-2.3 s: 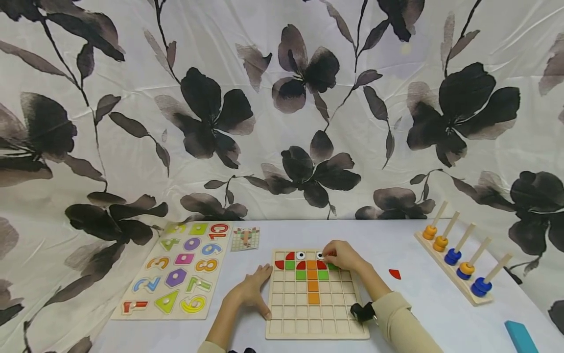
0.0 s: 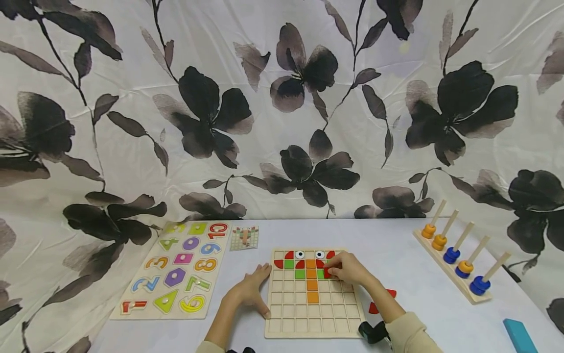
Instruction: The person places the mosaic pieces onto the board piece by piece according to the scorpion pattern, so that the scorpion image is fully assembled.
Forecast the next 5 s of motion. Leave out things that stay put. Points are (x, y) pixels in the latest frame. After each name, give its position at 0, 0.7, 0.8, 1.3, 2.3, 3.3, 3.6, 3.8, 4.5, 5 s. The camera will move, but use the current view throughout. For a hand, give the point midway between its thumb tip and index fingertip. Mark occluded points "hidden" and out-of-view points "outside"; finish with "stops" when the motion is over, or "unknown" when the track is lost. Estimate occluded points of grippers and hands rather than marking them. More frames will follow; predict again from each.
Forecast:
red quarter-circle mosaic piece: (328, 272) (321, 281) (320, 282) stops
red quarter-circle mosaic piece: (392, 293) (392, 293) (392, 293) (392, 293) (392, 293) (390, 293) (387, 295) (387, 294) (383, 278) (332, 256)
right hand: (318, 267) (311, 274) (311, 276) (310, 285) (316, 283) (376, 292) (378, 295) (379, 295) (371, 279) (322, 253)

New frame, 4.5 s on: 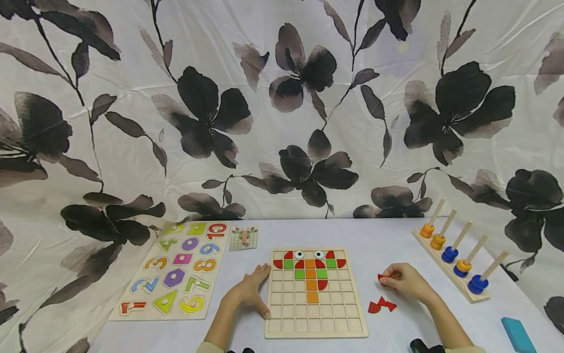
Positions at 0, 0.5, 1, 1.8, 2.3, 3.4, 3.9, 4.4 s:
red quarter-circle mosaic piece: (382, 277) (331, 255) (300, 267) (298, 283) stops
right hand: (370, 279) (321, 252) (291, 267) (287, 280) (288, 285) (356, 286) (373, 302) (375, 293)

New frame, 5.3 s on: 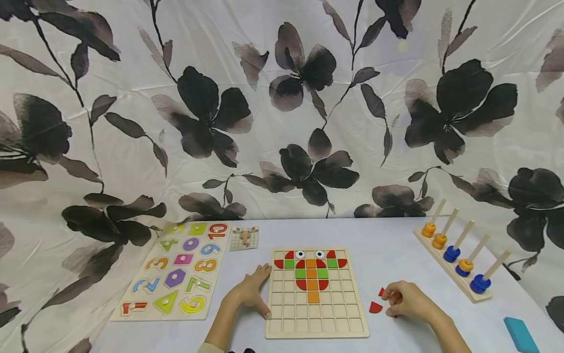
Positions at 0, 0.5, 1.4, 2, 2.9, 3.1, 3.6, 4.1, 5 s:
red quarter-circle mosaic piece: (375, 307) (375, 307) (370, 306) (334, 298) (316, 306) stops
right hand: (376, 306) (386, 308) (359, 306) (322, 296) (302, 305) (301, 307) (303, 312) stops

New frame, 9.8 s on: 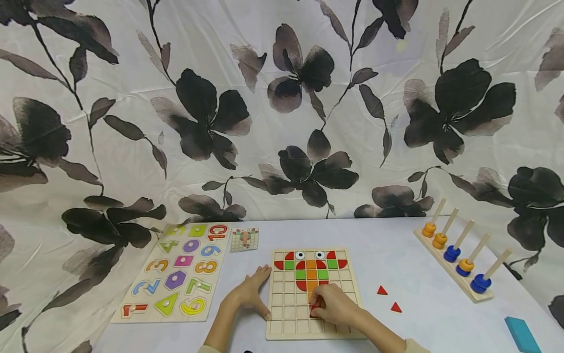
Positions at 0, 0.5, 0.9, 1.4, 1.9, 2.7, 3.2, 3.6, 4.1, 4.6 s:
red triangle mosaic piece: (382, 291) (382, 291) (382, 291) (382, 291) (382, 291) (381, 290) (379, 285) (376, 289) (374, 294) (330, 300)
right hand: (303, 308) (304, 309) (308, 317) (304, 309) (309, 313) (371, 283) (365, 286) (366, 289) (362, 294) (318, 297)

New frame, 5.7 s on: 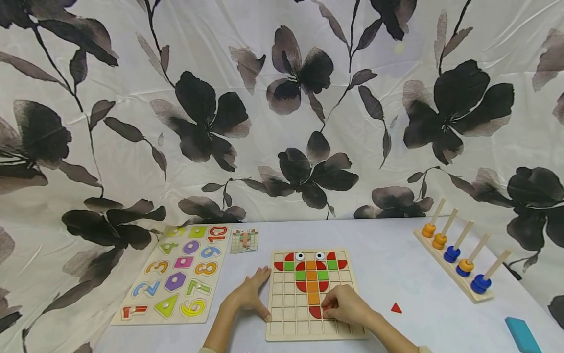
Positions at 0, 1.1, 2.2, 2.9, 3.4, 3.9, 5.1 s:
red triangle mosaic piece: (396, 309) (396, 309) (396, 309) (394, 306) (353, 312) (326, 327) (329, 326)
right hand: (313, 310) (315, 312) (332, 298) (381, 307) (344, 310) (316, 326) (314, 325)

